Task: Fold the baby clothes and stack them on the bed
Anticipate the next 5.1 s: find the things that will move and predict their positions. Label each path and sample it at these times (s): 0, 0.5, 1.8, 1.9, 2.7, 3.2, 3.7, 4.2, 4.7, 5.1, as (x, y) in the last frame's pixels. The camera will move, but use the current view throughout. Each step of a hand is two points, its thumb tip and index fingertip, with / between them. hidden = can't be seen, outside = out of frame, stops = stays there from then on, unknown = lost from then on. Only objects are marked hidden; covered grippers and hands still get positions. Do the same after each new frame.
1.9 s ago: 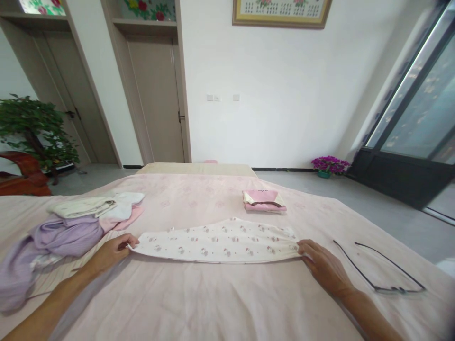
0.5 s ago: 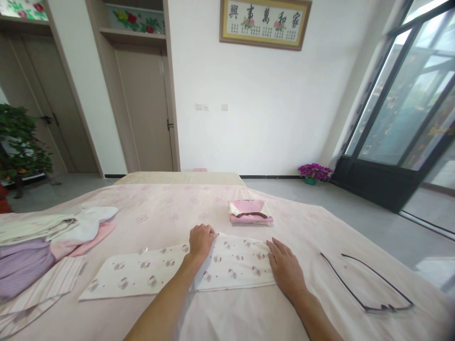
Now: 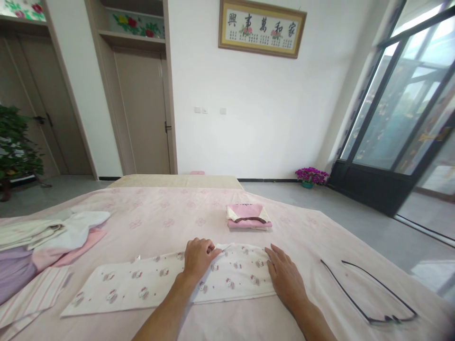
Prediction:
white patterned baby pants: (208, 279) (211, 280) (194, 278) (192, 279) (188, 281) (190, 281) (184, 280) (183, 276) stops
left hand: (219, 250)/(213, 252) (218, 249)/(221, 249) (177, 305)/(187, 287) (168, 311)/(175, 301) (164, 304)/(160, 312) (163, 309)/(158, 318) (145, 288)/(150, 293) (89, 277)/(84, 280) (86, 273)/(85, 278) (96, 275)/(82, 285)
right hand: (271, 261)/(266, 250) (271, 261)/(266, 249) (252, 290)/(251, 295) (246, 295)/(248, 304) (247, 298)/(244, 302) (249, 303)/(247, 312) (255, 282)/(252, 275) (256, 281)/(253, 262) stops

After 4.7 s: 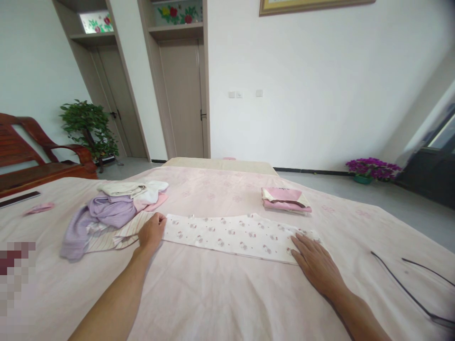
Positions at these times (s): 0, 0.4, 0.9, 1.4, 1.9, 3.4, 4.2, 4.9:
white patterned baby pants: (227, 235) (227, 235) (231, 235) (265, 237) (256, 236) (270, 242) stops
left hand: (165, 218)/(164, 221) (170, 221)/(163, 226) (172, 215)/(167, 223) (231, 227)/(227, 222) (228, 242)/(227, 225) (243, 264)/(250, 244) (257, 248)/(258, 231) (238, 226)/(232, 229)
right hand: (295, 252)/(292, 238) (296, 253)/(294, 236) (297, 249)/(294, 236) (237, 221)/(233, 226) (267, 228)/(263, 224) (307, 245)/(305, 235) (272, 252)/(270, 233) (310, 242)/(323, 233)

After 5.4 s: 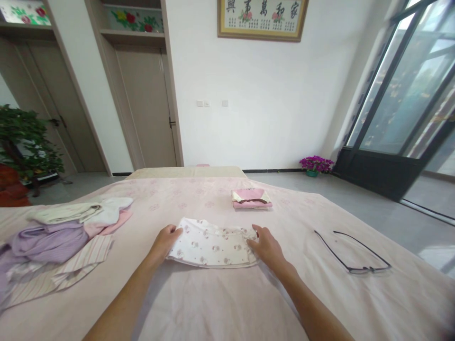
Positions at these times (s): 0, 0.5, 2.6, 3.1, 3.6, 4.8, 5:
white patterned baby pants: (215, 245) (213, 241) (221, 245) (206, 191) (213, 198) stops
cream baby shirt with purple collar: (65, 213) (65, 213) (65, 213) (65, 213) (65, 213) (65, 213) (78, 211)
left hand: (183, 230)/(182, 235) (180, 231)/(180, 230) (182, 234)/(183, 221) (168, 234)/(171, 228) (171, 233)/(174, 226) (86, 216)/(87, 207) (66, 215)/(64, 216)
right hand: (253, 238)/(257, 224) (193, 269)/(193, 245) (235, 240)/(236, 229) (211, 186)/(212, 181) (222, 192)/(221, 184) (198, 262)/(197, 246) (198, 262)/(196, 246)

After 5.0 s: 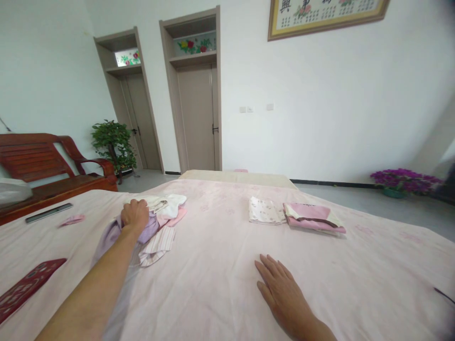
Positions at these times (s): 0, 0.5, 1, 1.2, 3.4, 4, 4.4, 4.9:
cream baby shirt with purple collar: (152, 203) (177, 220) (220, 250) (223, 262) (280, 296) (260, 285) (265, 293) (264, 297)
right hand: (260, 283)/(254, 263) (264, 280)/(258, 264) (255, 251)/(249, 234) (261, 239)/(257, 242) (356, 225)/(346, 228) (294, 239)/(301, 246) (322, 262)/(319, 266) (353, 253)/(346, 248)

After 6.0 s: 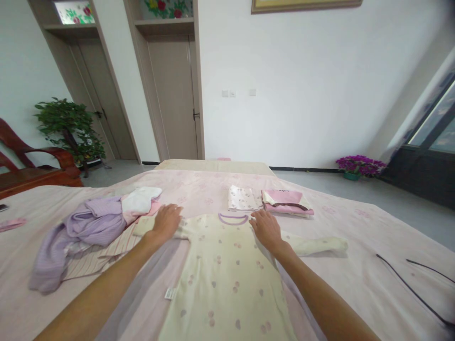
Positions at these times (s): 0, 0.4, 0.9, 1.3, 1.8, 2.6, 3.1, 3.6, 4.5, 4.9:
cream baby shirt with purple collar: (227, 273) (228, 281) (228, 299) (228, 299) (227, 279) (228, 275) (227, 278) (227, 278) (224, 279) (223, 282)
left hand: (181, 216)/(185, 211) (219, 241)/(215, 225) (217, 303)/(220, 268) outside (194, 219)/(194, 215) (203, 235)/(200, 221) (166, 237)/(163, 229) (138, 232)/(136, 224) (152, 217)/(151, 217) (202, 244)/(202, 229)
right hand: (251, 220)/(251, 216) (242, 240)/(245, 224) (226, 303)/(224, 269) outside (264, 225)/(266, 225) (248, 241)/(251, 226) (261, 245)/(267, 231) (242, 256)/(245, 236) (234, 250)/(229, 241) (208, 239)/(211, 232)

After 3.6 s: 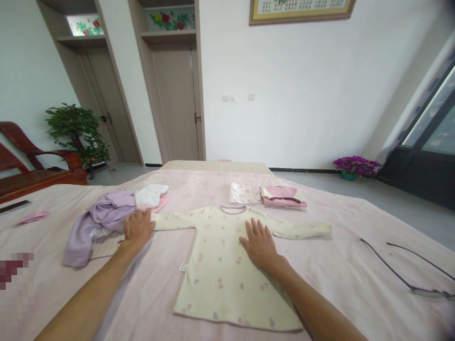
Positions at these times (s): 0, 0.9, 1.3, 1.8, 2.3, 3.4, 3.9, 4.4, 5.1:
cream baby shirt with purple collar: (230, 259) (228, 260) (226, 262) (228, 261) (232, 263) (238, 262) (240, 261) (243, 251) (241, 254)
left hand: (152, 221)/(150, 214) (165, 207)/(164, 207) (209, 225)/(209, 214) (189, 279)/(189, 267) (200, 274)/(206, 255) (224, 247)/(220, 230) (211, 216)/(217, 213) unknown
right hand: (242, 239)/(246, 224) (235, 233)/(232, 227) (214, 222)/(216, 218) (234, 207)/(236, 205) (248, 200)/(251, 198) (259, 202)/(259, 198) (237, 229)/(228, 232) (230, 265)/(220, 263) (214, 283)/(220, 284)

